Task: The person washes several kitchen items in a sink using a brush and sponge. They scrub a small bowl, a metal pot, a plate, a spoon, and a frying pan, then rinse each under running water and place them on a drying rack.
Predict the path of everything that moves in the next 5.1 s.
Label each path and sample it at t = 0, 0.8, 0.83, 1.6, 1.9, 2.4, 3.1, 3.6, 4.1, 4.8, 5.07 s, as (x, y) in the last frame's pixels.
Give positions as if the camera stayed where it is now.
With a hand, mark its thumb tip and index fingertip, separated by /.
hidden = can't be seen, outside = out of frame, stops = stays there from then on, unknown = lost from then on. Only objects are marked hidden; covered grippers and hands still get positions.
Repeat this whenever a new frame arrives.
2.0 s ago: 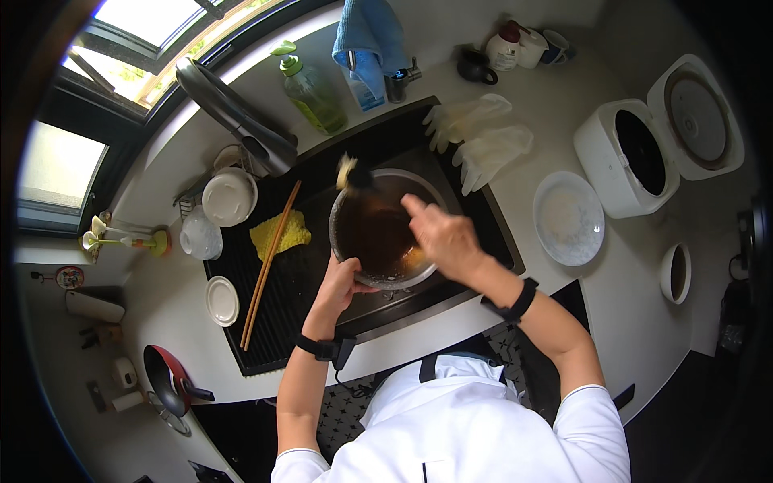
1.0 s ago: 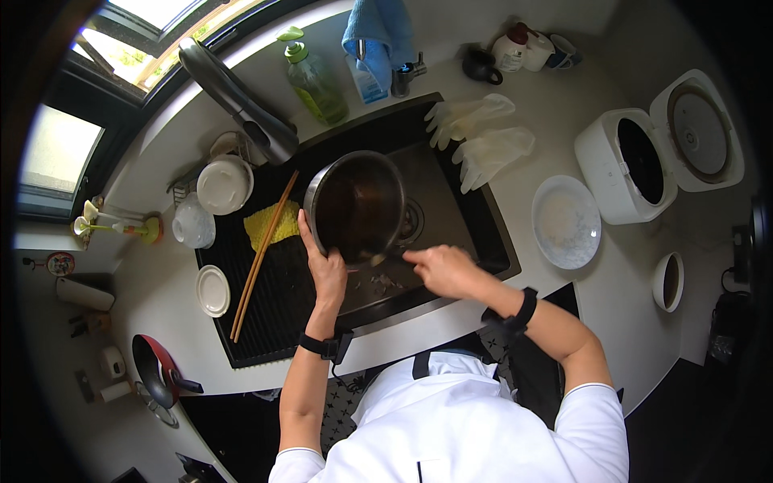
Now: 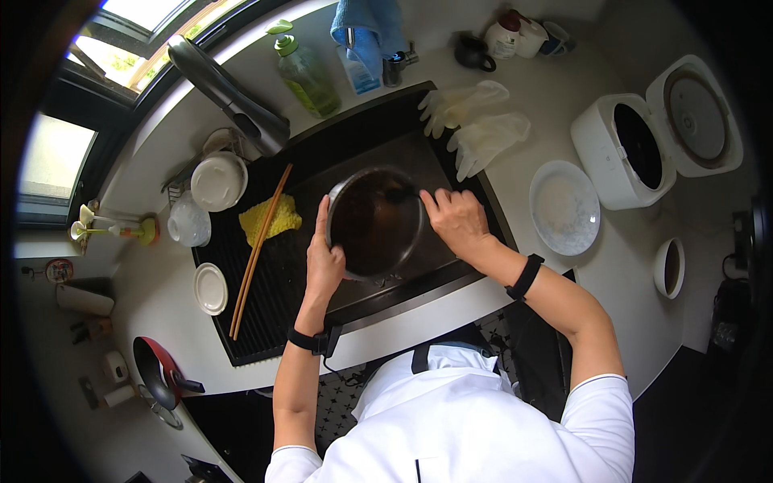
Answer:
black-handled dish brush: (417, 194) (389, 265) (389, 265) (417, 208) (373, 242) (379, 221) (383, 210) (404, 191) (378, 252) (414, 197) (378, 221)
right hand: (435, 214)/(424, 201) (407, 276)/(398, 262) (408, 275)/(399, 261) (433, 240)/(424, 219) (389, 254)/(379, 242) (401, 238)/(391, 226) (382, 211)/(373, 209) (421, 206)/(414, 195) (388, 256)/(389, 257) (429, 212)/(426, 205) (397, 228)/(385, 215)

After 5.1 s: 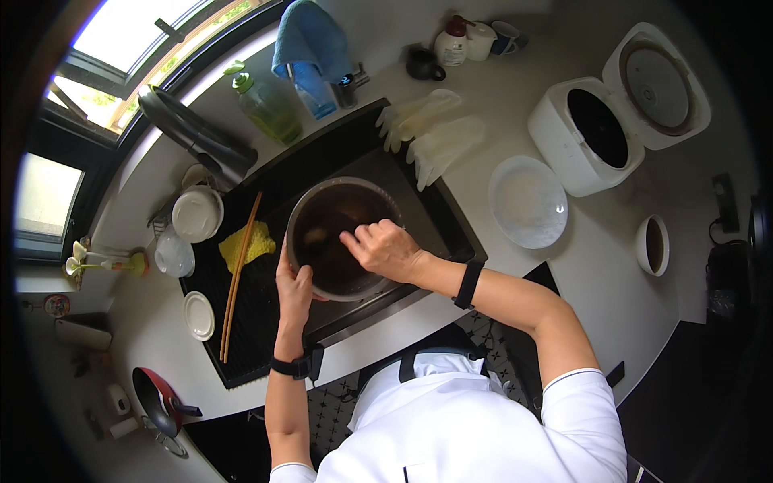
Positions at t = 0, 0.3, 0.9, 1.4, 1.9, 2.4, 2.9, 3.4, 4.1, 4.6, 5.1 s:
stainless steel bowl: (344, 238) (340, 230) (328, 227) (326, 239) (301, 253) (155, 345) (162, 336) stops
black-handled dish brush: (343, 238) (379, 252) (426, 195) (435, 211) (424, 238) (403, 239) (378, 266) (411, 239) (552, 202) (532, 213) (394, 218)
white plate with blue floral pattern: (528, 202) (528, 202) (528, 202) (528, 202) (528, 202) (528, 202) (528, 202) (528, 202) (528, 202) (513, 206) (352, 237)
left hand: (307, 268)/(294, 229) (303, 264)/(287, 225) (319, 272)/(333, 261) (308, 297)/(307, 285) (293, 317)/(273, 295) (190, 368)/(177, 373) (173, 349)/(170, 359) (169, 346)/(168, 343) (448, 238)/(443, 222) (480, 222)/(473, 199) (314, 251)/(323, 244)
right hand: (362, 243)/(349, 231) (391, 263)/(390, 254) (437, 216)/(433, 202) (443, 233)/(440, 218) (432, 259)/(427, 243) (419, 258)/(413, 244) (388, 290)/(386, 272) (413, 269)/(421, 263) (554, 223)/(557, 211) (536, 230)/(539, 222) (426, 239)/(412, 214)

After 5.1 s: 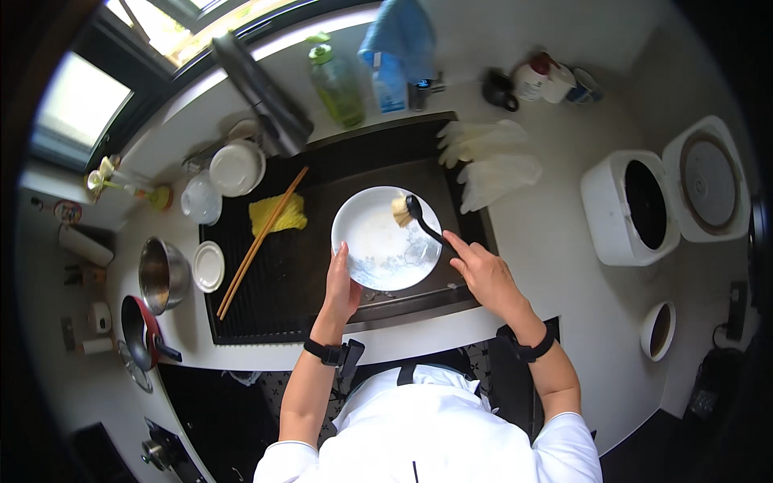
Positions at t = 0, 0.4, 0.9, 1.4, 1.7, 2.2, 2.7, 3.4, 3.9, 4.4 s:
black-handled dish brush: (432, 233) (370, 268) (369, 252) (402, 237) (384, 227) (409, 250) (415, 238) (433, 219) (376, 281) (382, 226)
white plate with blue floral pattern: (386, 238) (346, 240) (368, 239) (366, 240) (365, 239) (346, 233) (347, 233) (376, 237) (351, 231) (370, 253)
left hand: (345, 241)/(354, 235) (314, 241)/(319, 229) (327, 235)/(339, 229) (323, 234)/(336, 227) (321, 234)/(333, 225) (309, 232)/(317, 220) (308, 227)/(318, 218) (340, 249)/(344, 231) (331, 248)/(322, 231) (341, 260)/(341, 236)
right hand: (457, 263)/(451, 235) (403, 285)/(383, 269) (404, 274)/(385, 256) (419, 262)/(404, 242) (410, 257)/(392, 234) (435, 269)/(418, 252) (436, 256)/(427, 239) (409, 240)/(410, 232) (405, 294)/(396, 278) (415, 250)/(394, 230)

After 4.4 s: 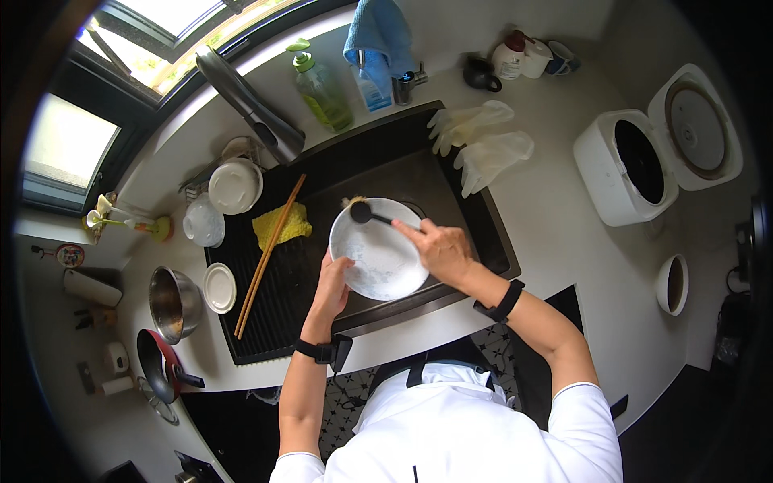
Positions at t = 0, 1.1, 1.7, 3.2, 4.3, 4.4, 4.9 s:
black-handled dish brush: (386, 221) (401, 248) (502, 209) (380, 220) (347, 239) (345, 241) (380, 238)
white plate with blue floral pattern: (379, 249) (349, 248) (492, 235) (541, 219) stops
white spoon: hidden hidden hidden (145, 386) (159, 357) (156, 359) (145, 355)
left hand: (351, 261)/(348, 238) (318, 255)/(318, 240) (455, 232)/(457, 225) (186, 345)/(190, 347) (169, 368)/(166, 366) (165, 369)/(163, 367) (162, 362)/(162, 354)
right hand: (423, 240)/(399, 223) (419, 261)/(408, 249) (512, 249)/(509, 220) (403, 248)/(394, 225) (361, 270)/(361, 247) (359, 271)/(359, 247) (392, 259)/(390, 240)

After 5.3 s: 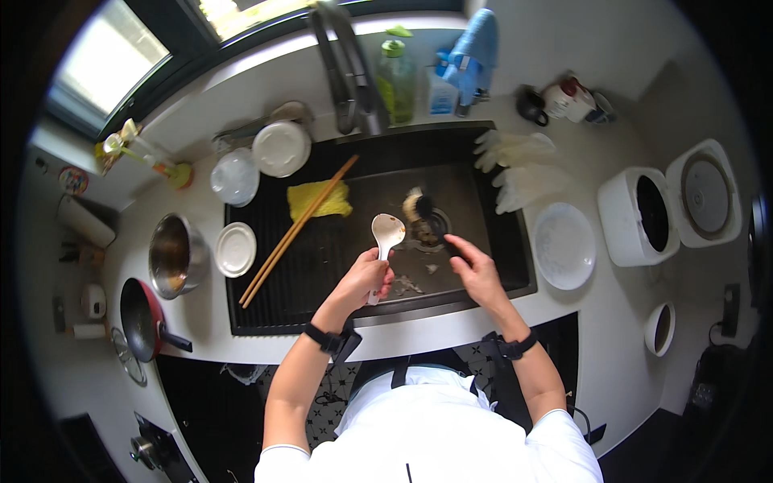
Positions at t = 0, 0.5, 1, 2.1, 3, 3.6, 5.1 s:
white spoon: (385, 242) (420, 239) (419, 237) (414, 238) (428, 244) (430, 238) (411, 243)
left hand: (388, 260)/(397, 255) (404, 255)/(417, 256) (405, 254)/(414, 256) (404, 253)/(410, 253) (398, 254)/(406, 252) (399, 252)/(408, 251) (395, 257)/(403, 261)
right hand: (454, 259)/(449, 236) (463, 245)/(446, 233) (466, 244)/(446, 230) (451, 259)/(448, 244) (468, 252)/(463, 241) (469, 254)/(466, 242) (452, 263)/(448, 247)

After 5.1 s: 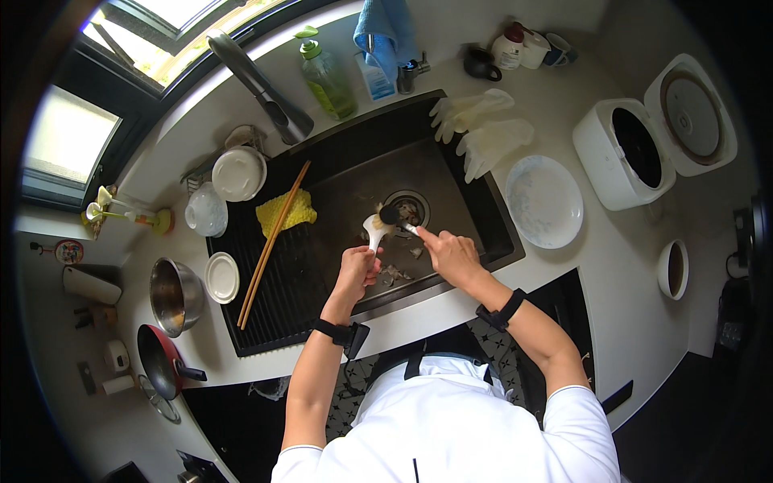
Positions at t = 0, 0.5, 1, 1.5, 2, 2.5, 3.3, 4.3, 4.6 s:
black-handled dish brush: (411, 227) (399, 234) (421, 218) (425, 211) (395, 227) (404, 224) (406, 226) (495, 220) (552, 227)
white spoon: (376, 234) (378, 241) (377, 231) (377, 225) (370, 219) (375, 232) (378, 241) (429, 191) (517, 185)
left hand: (372, 251)/(381, 252) (369, 252)/(369, 257) (366, 250)/(374, 259) (372, 242)/(375, 253) (376, 240)/(378, 250) (374, 253)/(373, 265) (369, 260)/(364, 269) (419, 228)/(414, 226) (499, 232)/(499, 203)
right hand: (428, 245)/(420, 229) (423, 247)/(411, 232) (437, 238)/(429, 221) (442, 231)/(435, 213) (405, 240)/(400, 227) (426, 239)/(411, 221) (431, 232)/(413, 227) (491, 247)/(497, 236) (538, 251)/(541, 252)

